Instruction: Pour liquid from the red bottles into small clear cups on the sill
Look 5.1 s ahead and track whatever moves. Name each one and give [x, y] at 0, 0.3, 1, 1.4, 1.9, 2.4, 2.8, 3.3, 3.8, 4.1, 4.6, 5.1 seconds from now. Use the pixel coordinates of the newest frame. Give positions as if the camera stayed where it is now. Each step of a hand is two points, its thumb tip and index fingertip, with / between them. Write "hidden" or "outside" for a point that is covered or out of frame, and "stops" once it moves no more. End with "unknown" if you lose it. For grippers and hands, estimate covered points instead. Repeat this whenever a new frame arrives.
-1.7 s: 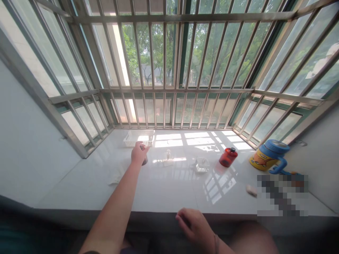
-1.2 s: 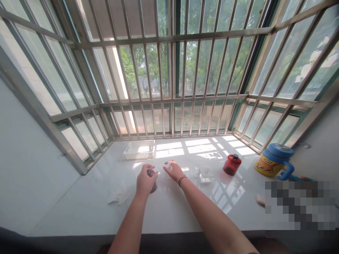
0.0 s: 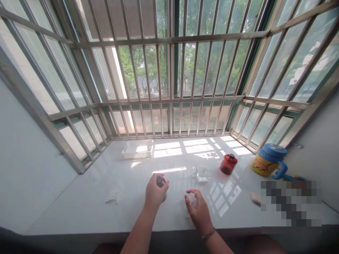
red plastic bottle: [162, 189] [162, 188] [163, 188] [163, 188] [163, 188] [162, 188] [163, 188] [162, 187] [162, 186] [162, 187] [163, 186] [176, 187]
small black bottle cap: [160, 181] [159, 180] [160, 180] [160, 181] [160, 180] [159, 180] [160, 180] [173, 173] [181, 166] stops
small clear square container: [191, 206] [191, 206] [192, 205] [192, 205] [192, 205] [191, 204] [192, 204] [192, 204] [192, 204] [192, 204] [192, 204] [205, 206]
translucent white container top: [192, 198] [192, 199] [193, 198] [193, 198] [193, 198] [193, 197] [194, 198] [193, 197] [193, 197] [193, 198] [193, 197] [206, 200]
left hand: [167, 181]/[162, 179] [167, 182]/[159, 179] [167, 181]/[164, 181] [167, 182]/[161, 179] [167, 182]/[165, 182] [168, 182]/[160, 178] [168, 182]/[162, 178] [169, 182]/[161, 176] [169, 181]/[161, 176] [169, 182]/[161, 176] [170, 181]/[163, 176] [170, 164]/[172, 164]
right hand: [186, 196]/[188, 193] [187, 196]/[189, 194] [187, 196]/[189, 194] [187, 196]/[189, 194] [187, 196]/[189, 194] [187, 197]/[189, 195] [188, 196]/[190, 194] [188, 197]/[189, 195] [188, 196]/[189, 195] [187, 196]/[188, 195] [186, 197]/[187, 194] [201, 199]/[201, 196]

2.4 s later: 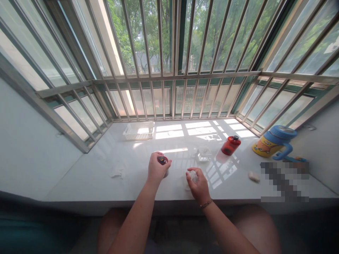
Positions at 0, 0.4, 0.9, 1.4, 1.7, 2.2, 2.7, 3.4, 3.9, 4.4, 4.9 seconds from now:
red plastic bottle: [164, 166] [164, 166] [163, 165] [163, 165] [163, 165] [164, 165] [177, 165] [177, 165] [177, 165] [177, 165] [179, 162]
small black bottle cap: [160, 159] [161, 159] [174, 152] [183, 146] [183, 146] [183, 146] [183, 146] [176, 145] [152, 151] [130, 157] [130, 157]
small clear square container: [191, 180] [192, 180] [192, 180] [192, 180] [191, 180] [192, 180] [204, 182] [205, 182] [203, 183] [203, 183] [189, 174]
translucent white container top: [193, 174] [194, 174] [193, 174] [193, 174] [193, 175] [193, 174] [205, 176] [206, 177] [206, 177] [205, 178] [190, 168]
left hand: [169, 161]/[161, 157] [170, 161]/[163, 157] [170, 160]/[162, 155] [170, 160]/[162, 155] [170, 160]/[163, 156] [171, 160]/[164, 155] [171, 144]/[173, 144] [173, 149]/[175, 148] [137, 160]/[137, 160] [165, 177]/[160, 169] [186, 163]/[180, 148]
right hand: [188, 174]/[189, 172] [188, 173]/[190, 172] [188, 173]/[189, 172] [188, 173]/[189, 172] [187, 173]/[188, 172] [187, 174]/[187, 171] [200, 176]/[201, 173] [201, 175]/[201, 173] [200, 176]/[201, 174] [200, 177]/[202, 173] [187, 167]/[187, 164]

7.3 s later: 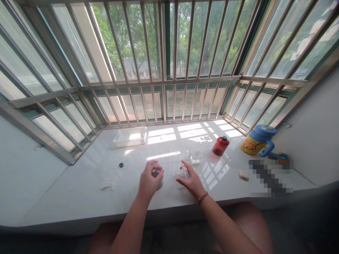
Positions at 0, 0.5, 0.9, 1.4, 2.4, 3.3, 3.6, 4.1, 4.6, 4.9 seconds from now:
red plastic bottle: [157, 177] [157, 176] [153, 178] [153, 178] [153, 178] [153, 178] [153, 178] [157, 177] [167, 203] [179, 228]
translucent white container top: [184, 172] [184, 171] [184, 169] [184, 166] [173, 161] [101, 184] [103, 185] [105, 186] stops
left hand: [161, 170]/[158, 165] [162, 170]/[158, 162] [184, 178]/[192, 164] [186, 167]/[187, 162] [176, 163]/[176, 158] [100, 176]/[97, 175] [126, 172]/[123, 168] [166, 179]/[159, 166] [175, 219]/[169, 178] outside/[186, 194]
right hand: [177, 179]/[182, 164] [178, 178]/[183, 166] [180, 176]/[184, 167] [178, 177]/[183, 167] [178, 178]/[184, 168] [178, 178]/[183, 169] [177, 178]/[183, 169] [176, 187]/[183, 168] [186, 201]/[172, 189] [199, 246]/[164, 215]

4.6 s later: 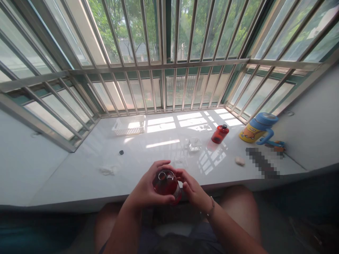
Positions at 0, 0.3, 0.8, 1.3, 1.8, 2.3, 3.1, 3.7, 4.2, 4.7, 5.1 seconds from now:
red plastic bottle: [166, 185] [178, 206] [198, 185] [203, 176] [191, 174] [192, 172] [191, 170] stops
small clear square container: [179, 165] [179, 165] [179, 165] [177, 170] [170, 181] [171, 181] [171, 183] stops
left hand: [174, 199]/[168, 163] [177, 239]/[185, 177] [181, 173]/[174, 154] [183, 182]/[172, 161] [176, 193]/[166, 168] [179, 192]/[170, 170] [177, 194]/[169, 170] stops
right hand: [184, 183]/[171, 173] [195, 220]/[163, 195] [191, 197]/[193, 176] [195, 184]/[203, 167] [192, 178]/[191, 164] [194, 173]/[190, 162] [196, 170]/[186, 160] stops

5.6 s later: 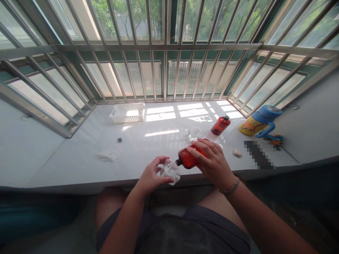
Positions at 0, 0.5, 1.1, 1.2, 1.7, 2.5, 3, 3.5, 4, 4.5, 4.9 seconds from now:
red plastic bottle: [192, 157] [192, 156] [192, 155] [192, 155] [192, 155] [192, 153] [192, 153] [193, 152] stops

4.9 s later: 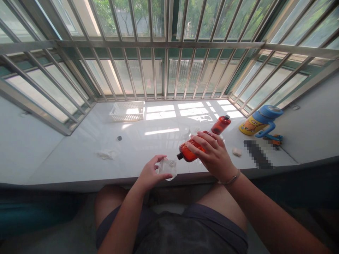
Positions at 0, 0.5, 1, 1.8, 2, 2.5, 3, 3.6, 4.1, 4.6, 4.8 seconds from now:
red plastic bottle: [194, 148] [193, 148] [193, 146] [192, 146] [192, 146] [191, 145] [189, 145] [188, 145] [186, 146] [184, 149] [183, 153]
right hand: [198, 149]/[187, 146] [197, 148]/[186, 145] [197, 147]/[186, 145] [195, 147]/[184, 145] [194, 146]/[183, 145] [193, 147]/[182, 146] [191, 146]/[180, 147] [190, 146]/[178, 148] [187, 148]/[177, 149] [187, 150]/[176, 149] [187, 155]/[178, 148]

